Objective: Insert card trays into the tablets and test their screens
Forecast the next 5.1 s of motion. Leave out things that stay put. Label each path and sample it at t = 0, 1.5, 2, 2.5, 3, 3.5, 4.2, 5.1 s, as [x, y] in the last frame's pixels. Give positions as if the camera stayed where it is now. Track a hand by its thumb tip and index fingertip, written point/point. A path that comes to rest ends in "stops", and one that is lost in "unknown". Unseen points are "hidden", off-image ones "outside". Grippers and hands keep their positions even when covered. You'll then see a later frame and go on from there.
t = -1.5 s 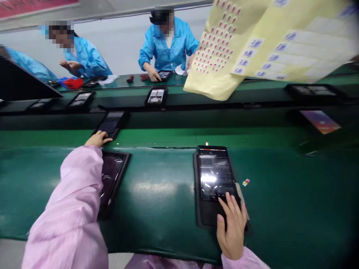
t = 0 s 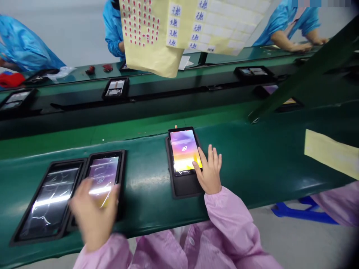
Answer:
black tablet with colorful wallpaper: [185, 151] [179, 170] [179, 173] stops
small orange card tray: [176, 127] [153, 158] [151, 182] stops
small red and white card tray: [211, 153] [211, 153] [211, 153] [214, 133] [243, 157] [248, 159] stops
black foam tray with tape strip: [186, 170] [196, 183] [188, 171] [185, 176] stops
left hand: [118, 192]/[96, 178] [154, 176]/[145, 167] [169, 202]/[141, 188] [174, 200]/[150, 185] stops
right hand: [194, 161]/[199, 148] [220, 202]/[230, 165] [213, 182]/[227, 163] [211, 133]/[214, 133] [238, 153]/[247, 153] [163, 200]/[170, 176] [170, 201]/[174, 180] [177, 206]/[180, 184]

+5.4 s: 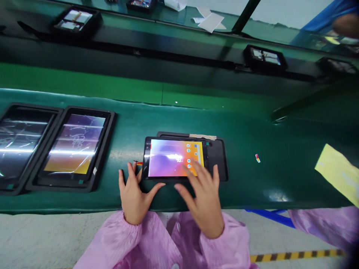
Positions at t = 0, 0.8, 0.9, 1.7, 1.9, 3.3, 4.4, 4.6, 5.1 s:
black tablet with colorful wallpaper: [176, 158] [176, 158] [176, 158] [176, 158] [176, 158] [176, 158] [176, 158] [176, 158] [187, 152]
small orange card tray: [139, 163] [139, 163] [139, 163] [139, 163] [139, 163] [139, 163] [139, 163] [139, 163] [154, 159]
black foam tray with tape strip: [191, 158] [191, 158] [191, 158] [191, 158] [191, 158] [191, 158] [191, 158] [191, 158] [206, 153]
left hand: [163, 182]/[133, 161] [155, 136]/[146, 118] [154, 137]/[147, 120] [154, 137]/[147, 120] [154, 137]/[147, 120] [153, 177]/[142, 159] [153, 178]/[143, 161] [154, 178]/[143, 161] [168, 187]/[154, 168]
right hand: [179, 183]/[182, 165] [208, 158]/[207, 144] [184, 147]/[183, 131] [172, 175]/[176, 153] [174, 182]/[178, 158] [164, 164]/[175, 143] [178, 181]/[189, 156] [180, 189]/[188, 164] [232, 141]/[232, 130]

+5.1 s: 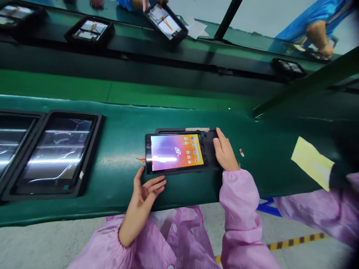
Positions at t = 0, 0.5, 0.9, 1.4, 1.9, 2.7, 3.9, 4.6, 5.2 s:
black tablet with colorful wallpaper: [176, 151] [173, 143] [169, 146] [169, 147] [169, 146] [168, 146] [160, 110] [157, 62] [157, 62]
small orange card tray: [142, 159] [140, 143] [166, 112] [168, 113] [168, 114] [205, 125] hidden [210, 127] [210, 127]
black foam tray with tape strip: [191, 149] [190, 146] [167, 170] [168, 171] [168, 170] [167, 171] [163, 123] [156, 72] [156, 72]
black foam tray: [56, 156] [56, 156] [56, 156] [56, 156] [56, 156] [56, 156] [56, 156] [56, 156] [65, 157]
left hand: [156, 185]/[144, 168] [148, 159]/[135, 145] [139, 129]/[136, 120] [164, 179]/[147, 144] [163, 175]/[145, 145] [165, 192]/[145, 153] [175, 133]/[157, 110] [39, 120]/[32, 129] [20, 167]/[20, 165]
right hand: [216, 138]/[216, 128] [213, 129]/[207, 125] [194, 166]/[198, 179] [165, 112]/[170, 117] [166, 113]/[170, 117] [205, 119]/[209, 119] [185, 100]/[188, 92] [119, 172]/[124, 156] [67, 184]/[76, 161]

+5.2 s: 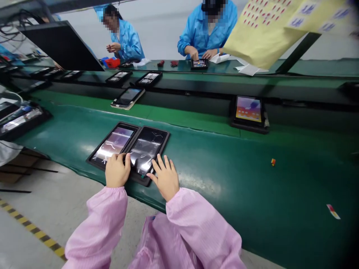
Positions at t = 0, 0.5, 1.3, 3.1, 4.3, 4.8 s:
black tablet with protective film: [146, 152] [199, 185] [212, 183] [241, 165] stops
black tablet with protective film: [114, 144] [114, 144] [114, 144] [131, 152] [199, 160] [199, 160]
black foam tray: [146, 155] [199, 188] [211, 186] [241, 184] stops
black foam tray: [113, 146] [113, 146] [113, 146] [131, 156] [195, 165] [195, 165]
left hand: [129, 155]/[126, 153] [177, 175]/[179, 176] [221, 153]/[207, 149] [125, 139]/[126, 137] unknown
right hand: [147, 173]/[152, 160] [214, 181]/[218, 186] [229, 176]/[235, 170] [218, 197]/[250, 178] [252, 190]/[294, 178] [215, 147]/[217, 137]

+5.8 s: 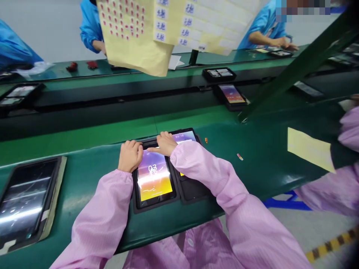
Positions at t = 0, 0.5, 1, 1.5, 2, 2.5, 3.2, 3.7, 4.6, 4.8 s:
black tablet with protective film: [187, 149] [187, 149] [187, 149] [187, 149] [187, 149] [187, 149] [187, 149] [187, 149] [213, 154] [216, 162]
black tablet with protective film: [153, 174] [146, 170] [138, 158] [115, 175] [95, 182] [98, 182] [141, 150] [154, 154] stops
small orange card tray: [206, 140] [208, 140] [208, 137] [123, 140] [111, 147] [115, 149] [135, 119] [142, 133] stops
small red and white card tray: [240, 157] [240, 157] [240, 157] [240, 157] [240, 157] [240, 157] [240, 157] [243, 157] [226, 126] [228, 140]
left hand: [141, 146]/[142, 146] [111, 129]/[128, 145] [84, 123]/[117, 140] [116, 140]/[120, 140] [91, 148]/[101, 150] [92, 151]/[101, 151] [124, 121]/[134, 127] [133, 126]/[139, 131] [218, 134]/[215, 135] [217, 141]/[215, 143]
right hand: [145, 149]/[158, 143] [207, 135]/[207, 134] [205, 130]/[210, 133] [118, 138]/[121, 136] [106, 151]/[106, 151] [107, 155]/[111, 160] [156, 127]/[155, 126] [245, 156]/[248, 155] [238, 120]/[239, 121] [239, 138]/[239, 140]

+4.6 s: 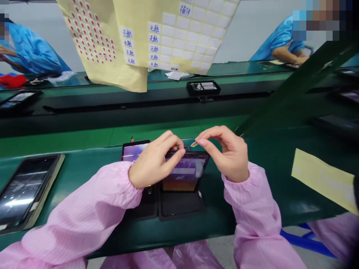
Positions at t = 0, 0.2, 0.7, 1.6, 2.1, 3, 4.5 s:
black tablet with protective film: [184, 171] [182, 180] [176, 187] [176, 180] [174, 165] [175, 157] [172, 155]
black tablet with protective film: [135, 155] [135, 155] [135, 155] [135, 155] [135, 155] [135, 168] [134, 167]
small red and white card tray: [194, 144] [186, 168] [161, 177] [167, 164] [167, 133] stops
left hand: [184, 152]/[183, 153] [176, 160]/[176, 161] [165, 164]/[167, 165] [167, 156]/[168, 159] [157, 131]/[159, 130] [123, 153]/[120, 146] [116, 165]/[123, 153]
right hand: [200, 140]/[202, 142] [192, 160]/[194, 162] [172, 167]/[176, 171] [170, 163]/[174, 167] [190, 139]/[183, 133] [181, 149]/[185, 141] [182, 149]/[180, 145]

